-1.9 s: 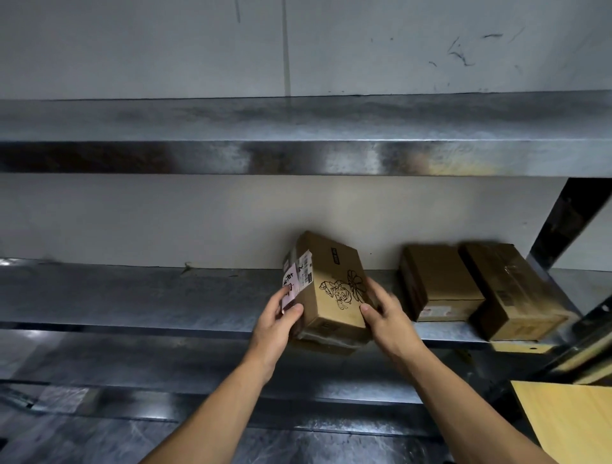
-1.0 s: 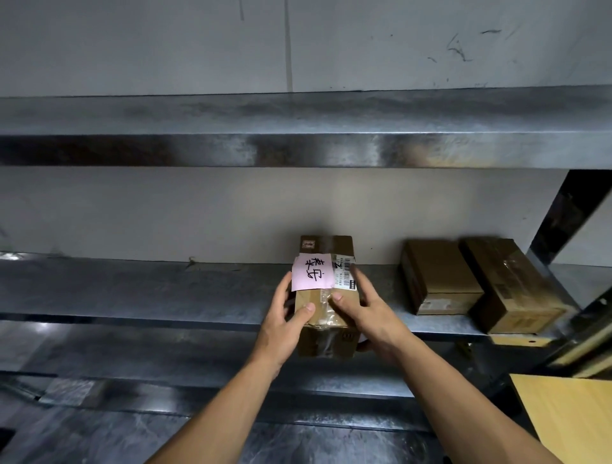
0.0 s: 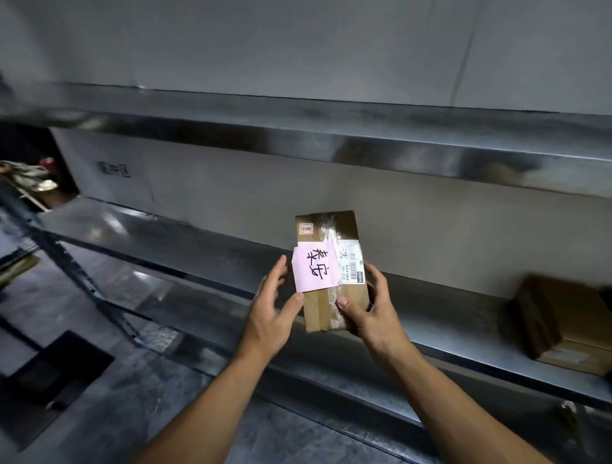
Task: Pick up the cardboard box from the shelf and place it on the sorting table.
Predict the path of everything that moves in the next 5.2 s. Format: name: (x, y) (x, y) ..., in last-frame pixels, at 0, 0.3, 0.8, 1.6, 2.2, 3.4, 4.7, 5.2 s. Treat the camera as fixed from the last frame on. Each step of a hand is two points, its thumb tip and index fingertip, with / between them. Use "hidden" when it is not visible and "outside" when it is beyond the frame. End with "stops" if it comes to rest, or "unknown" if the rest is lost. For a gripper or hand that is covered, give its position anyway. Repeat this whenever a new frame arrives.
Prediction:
taped cardboard box with pink note: (330, 271) (219, 264) (25, 271) outside outside outside outside outside
left hand: (302, 293)/(284, 256) (186, 300)/(178, 261) outside outside outside outside outside outside
right hand: (337, 300)/(357, 262) (234, 290)/(255, 249) (57, 300)/(76, 252) outside outside outside outside outside

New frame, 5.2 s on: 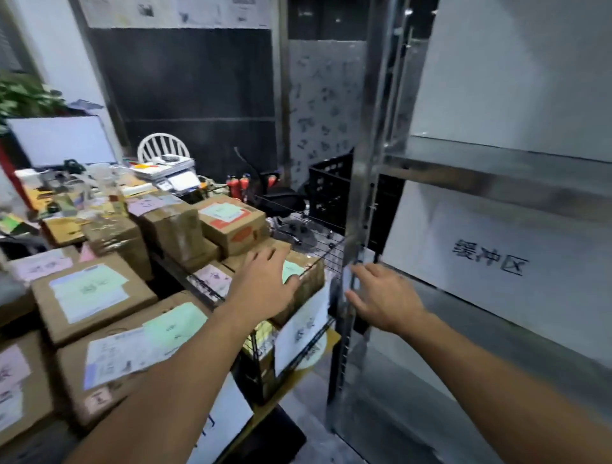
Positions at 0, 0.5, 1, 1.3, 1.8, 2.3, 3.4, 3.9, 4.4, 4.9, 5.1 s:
left hand: (296, 272)/(289, 245) (566, 344)/(547, 302) outside unknown
right hand: (346, 290)/(352, 267) outside outside unknown

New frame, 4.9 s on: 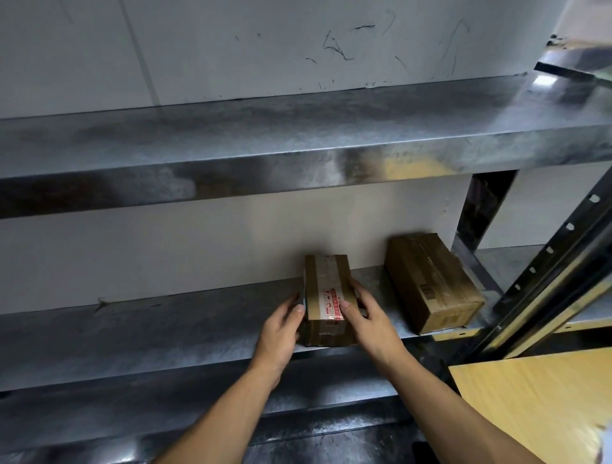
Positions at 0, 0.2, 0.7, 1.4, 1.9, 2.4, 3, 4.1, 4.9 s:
small cardboard box with blue note: (328, 298) (326, 295) (328, 303) (282, 298) (94, 333) outside outside outside outside
left hand: (302, 308)/(304, 294) (303, 310)/(302, 297) (307, 310)/(297, 289) (261, 330)/(248, 297) (55, 388)/(30, 347) outside outside unknown
right hand: (341, 299)/(347, 277) (348, 301)/(349, 281) (349, 295)/(349, 283) (287, 319)/(308, 284) (88, 368)/(123, 307) outside outside outside outside

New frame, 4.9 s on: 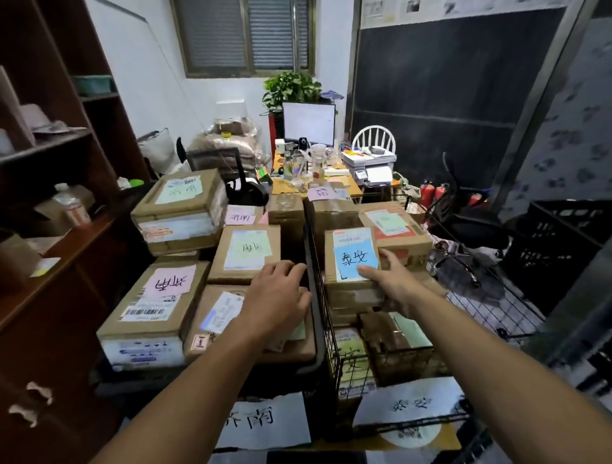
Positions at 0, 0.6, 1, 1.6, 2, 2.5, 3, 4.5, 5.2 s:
small cardboard box with blue note: (353, 266) (344, 269) (344, 268) (340, 266) (340, 266) hidden hidden hidden hidden
left hand: (309, 285)/(305, 257) (313, 276)/(303, 251) (315, 271)/(305, 245) (337, 276)/(335, 248) (398, 346)/(409, 311) outside unknown
right hand: (356, 270)/(374, 252) (347, 268)/(359, 249) (344, 266)/(358, 247) (378, 283)/(389, 262) (473, 403)/(498, 384) unknown

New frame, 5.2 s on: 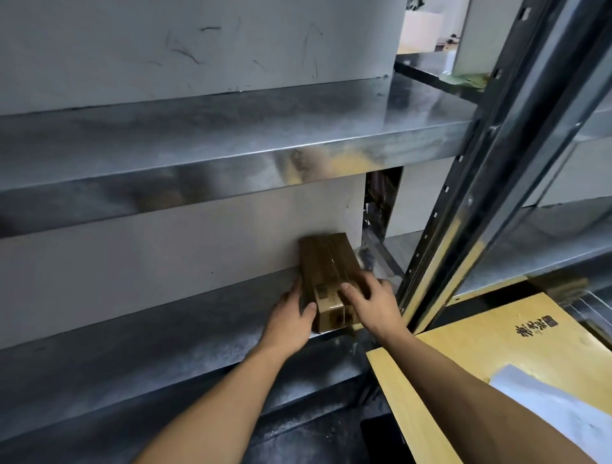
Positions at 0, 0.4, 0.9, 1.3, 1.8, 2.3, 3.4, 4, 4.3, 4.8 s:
long cardboard box with pale blue note: (332, 280) (323, 283) (319, 291) (318, 288) (311, 294) (310, 300) outside hidden hidden hidden
left hand: (314, 300)/(300, 273) (307, 297)/(301, 279) (307, 306)/(292, 282) (294, 301)/(297, 296) (290, 310)/(282, 291) (296, 324)/(284, 297) outside unknown
right hand: (343, 284)/(354, 271) (338, 295)/(345, 280) (335, 285)/(338, 272) (331, 297)/(339, 271) (336, 306)/(332, 277) (314, 322)/(332, 285) outside unknown

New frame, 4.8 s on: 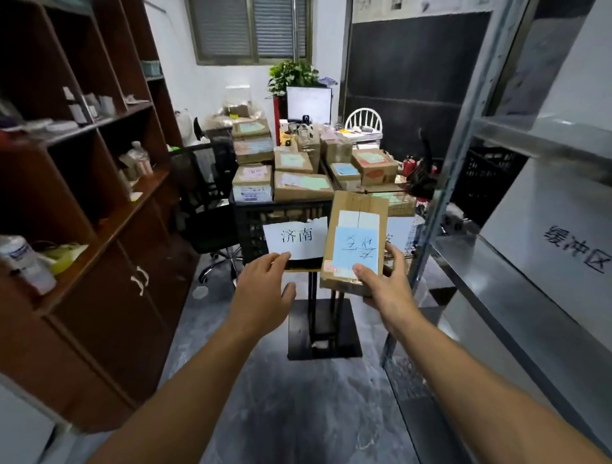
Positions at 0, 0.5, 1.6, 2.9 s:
long cardboard box with pale blue note: (355, 243) (371, 173) (382, 178) (374, 175)
left hand: (292, 283)/(284, 251) (308, 189)/(308, 170) (363, 168)/(360, 156) (358, 177)/(355, 167)
right hand: (356, 268)/(381, 243) (367, 189)/(395, 178) (389, 176)/(396, 166) (378, 172)/(385, 165)

